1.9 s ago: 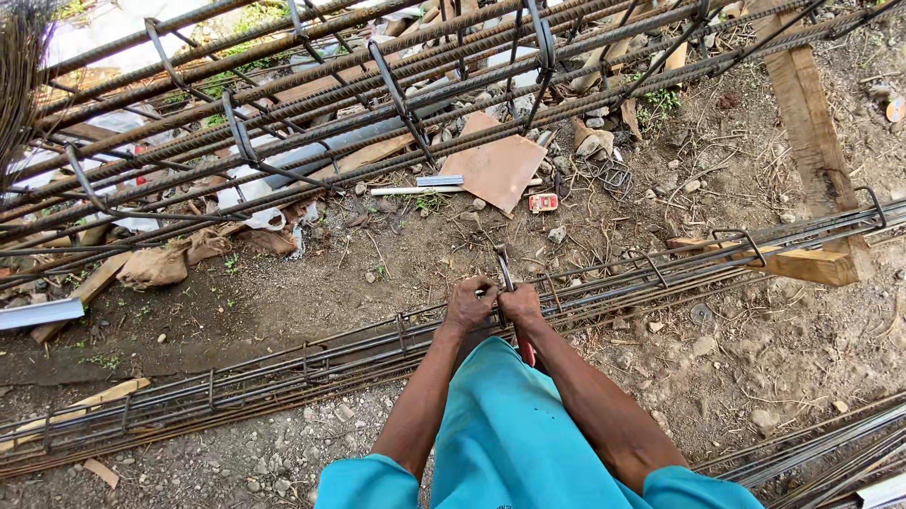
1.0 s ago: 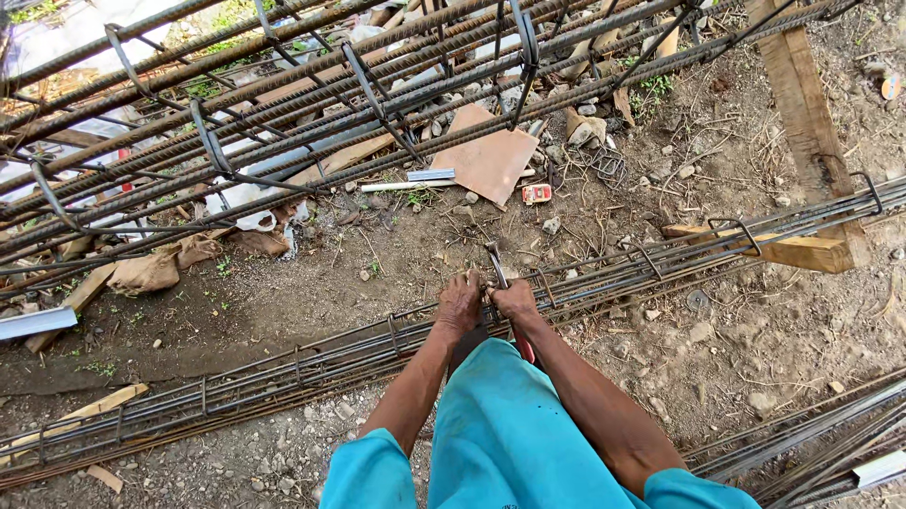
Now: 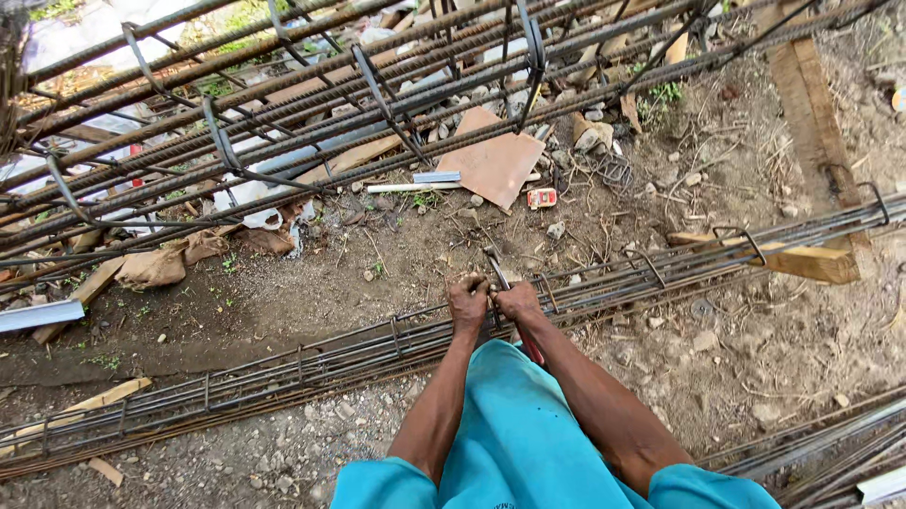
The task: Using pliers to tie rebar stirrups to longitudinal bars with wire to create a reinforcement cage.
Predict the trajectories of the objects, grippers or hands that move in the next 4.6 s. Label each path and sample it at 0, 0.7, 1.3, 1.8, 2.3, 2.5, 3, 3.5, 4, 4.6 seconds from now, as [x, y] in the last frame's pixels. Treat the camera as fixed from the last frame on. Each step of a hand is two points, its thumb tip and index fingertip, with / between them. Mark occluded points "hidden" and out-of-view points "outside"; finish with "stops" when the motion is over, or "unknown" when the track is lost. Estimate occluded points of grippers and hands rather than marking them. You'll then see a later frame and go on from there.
red-handled pliers: [508, 290] [483, 271] [509, 274] [540, 251] [528, 242] [524, 239] [522, 264] [526, 245] [533, 245] [530, 252]
left hand: [487, 277]/[485, 273] [491, 289]/[484, 284] [493, 286]/[484, 272] [486, 278]/[488, 274] [488, 271]/[488, 273] [486, 272]/[488, 274] [534, 267]/[525, 251] [542, 248]/[525, 225] [550, 249]/[542, 230] [544, 249]/[547, 248]
right hand: [499, 295]/[502, 294] [494, 282]/[496, 280] [502, 287]/[507, 289] [562, 256]/[541, 249] [553, 233]/[523, 248] [549, 238]/[516, 251] [543, 278]/[541, 267] [548, 246]/[560, 238] [568, 235]/[551, 225] [565, 247]/[578, 244]

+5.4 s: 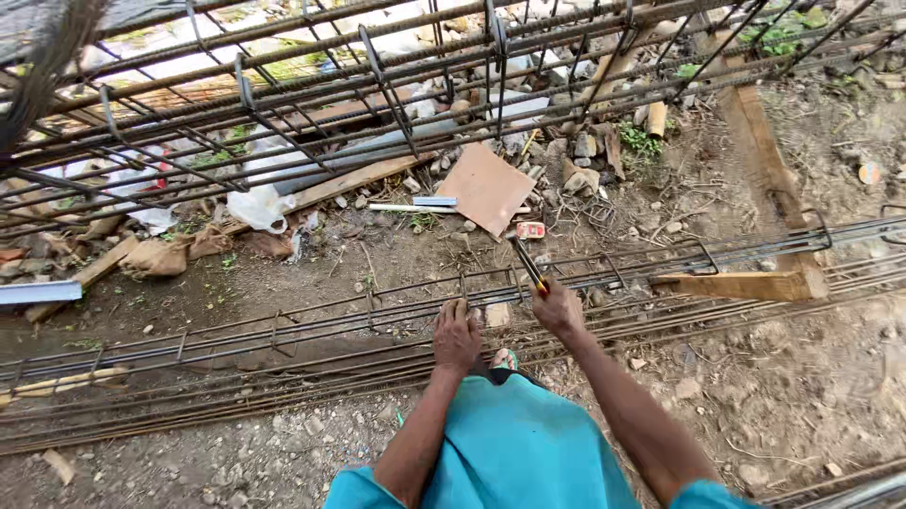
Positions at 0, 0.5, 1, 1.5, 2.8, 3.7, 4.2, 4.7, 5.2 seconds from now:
red-handled pliers: [537, 279] [522, 267] [602, 249] [648, 254] [621, 326] [600, 295] [705, 354] [725, 348] [745, 306]
bent bundle of black tie wire: [35, 88] [35, 88] [35, 88] [35, 88] outside outside [521, 61] [525, 79] [512, 73]
left hand: [473, 312]/[467, 298] [465, 327]/[459, 307] [468, 330]/[461, 314] [464, 335]/[458, 309] [2, 199]/outside outside [551, 41]/[554, 45] [577, 90]/[543, 60] [541, 68]/[543, 65]
right hand: [530, 287]/[534, 294] [530, 282]/[537, 287] [599, 264]/[603, 263] [650, 273]/[651, 276] [597, 327]/[599, 334] [582, 302]/[584, 300] [693, 356]/[690, 352] [710, 356]/[707, 349] [715, 312]/[707, 305]

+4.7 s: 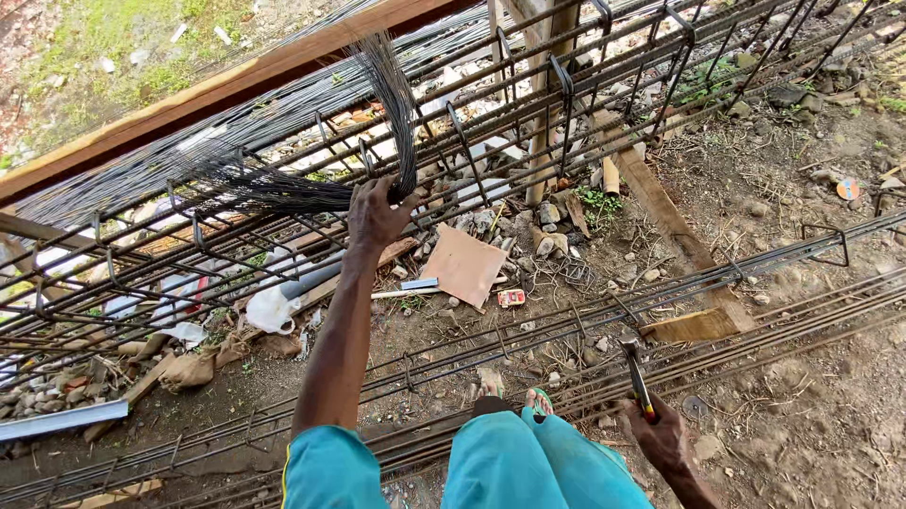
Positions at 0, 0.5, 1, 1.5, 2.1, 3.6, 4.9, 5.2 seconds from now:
red-handled pliers: [643, 396] [586, 351] [564, 352] [571, 346] [573, 344] [455, 187] [435, 188] [419, 214]
left hand: [418, 195]/[394, 178] [387, 186]/[391, 182] [379, 182]/[382, 178] [384, 183]/[379, 183] [384, 187]/[373, 179] [398, 200]/[391, 200] [402, 246]/[398, 239] [371, 311]/[379, 304]
right hand: [628, 406]/[628, 399] [560, 360]/[559, 355] [538, 364]/[536, 354] [543, 362]/[542, 355] [544, 360]/[541, 352] [426, 187]/[434, 202] [400, 167]/[417, 198] [382, 220]/[391, 224]

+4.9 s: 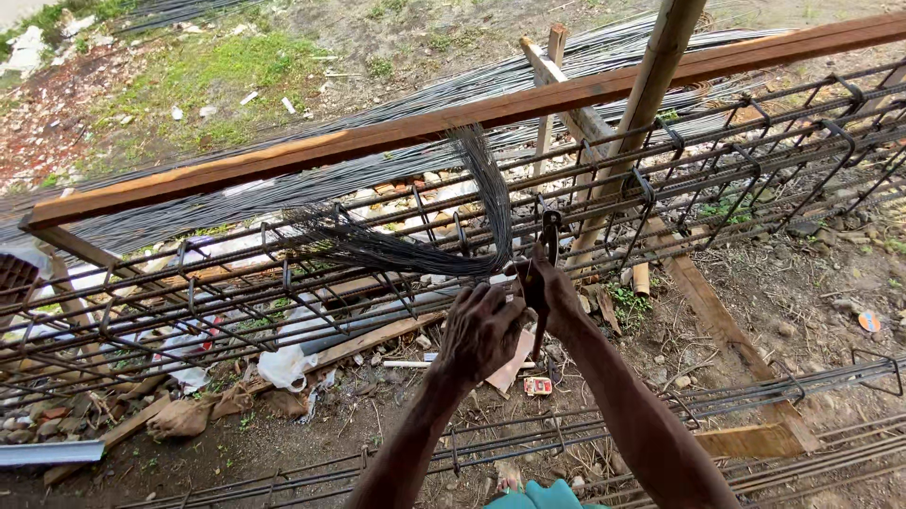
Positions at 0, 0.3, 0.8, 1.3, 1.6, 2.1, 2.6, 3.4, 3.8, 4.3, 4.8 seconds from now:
red-handled pliers: [545, 269] [539, 291] [577, 317] outside outside outside outside outside outside outside [590, 501]
single strand of tie wire: hidden [487, 337] [527, 438] [612, 507] outside outside [641, 490] hidden hidden hidden hidden
left hand: [526, 317]/[522, 311] [474, 377]/[475, 372] [511, 498]/[509, 469] [605, 500]/[612, 494] outside [549, 468]/[506, 433] [538, 446]/[492, 413] [547, 427]/[543, 438] [557, 447]/[543, 451] [554, 456]/[545, 462] [543, 453]/[538, 459]
right hand: [520, 247]/[522, 276] [505, 291]/[508, 296] [533, 328]/[530, 323] outside outside outside outside outside outside outside [587, 504]/[581, 489]

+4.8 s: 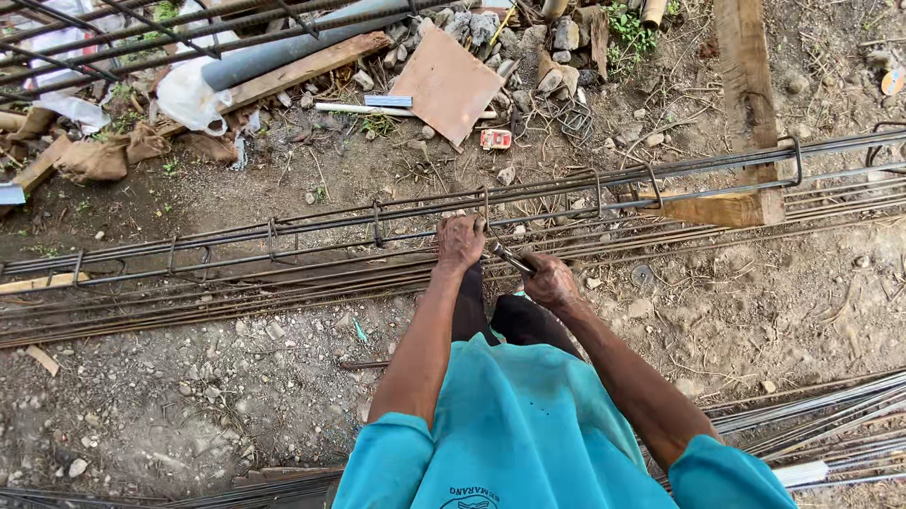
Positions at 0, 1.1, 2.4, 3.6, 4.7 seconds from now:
red-handled pliers: [524, 267] [502, 246] [498, 244] [504, 238] [502, 227]
left hand: [485, 217]/[479, 221] [474, 202]/[473, 209] [486, 218]/[482, 216] [484, 206]/[482, 208] [488, 234]/[490, 222]
right hand: [520, 270]/[517, 255] [482, 230]/[488, 238] [481, 230]/[486, 234] [484, 235]/[498, 234] [504, 227]/[506, 219]

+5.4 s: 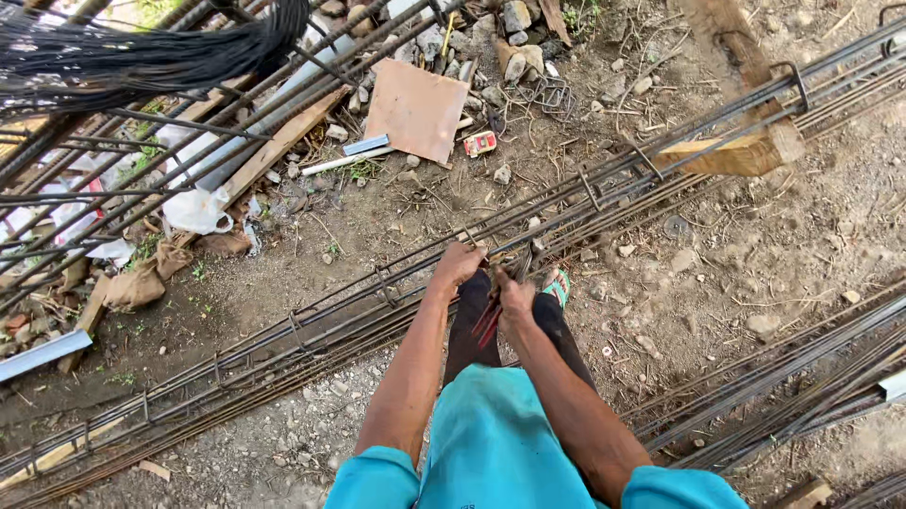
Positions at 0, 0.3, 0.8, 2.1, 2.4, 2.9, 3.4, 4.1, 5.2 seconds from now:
red-handled pliers: [505, 290] [482, 291] [506, 317] [512, 315] [518, 321] [516, 328] [542, 318] [596, 313] [526, 291]
left hand: [483, 252]/[474, 269] [485, 252]/[479, 267] [480, 250]/[477, 268] [513, 286]/[508, 296] [520, 290]/[521, 294] [531, 294]/[530, 309] [519, 285]/[529, 287] [573, 329]/[579, 333] [491, 266]/[507, 279]
right hand: [495, 273]/[497, 281] [479, 289]/[475, 289] [502, 328]/[489, 321] [507, 382]/[520, 354] [519, 365]/[516, 355] [521, 365]/[525, 367] [548, 353]/[551, 356] [612, 357]/[589, 321] [524, 291]/[521, 292]

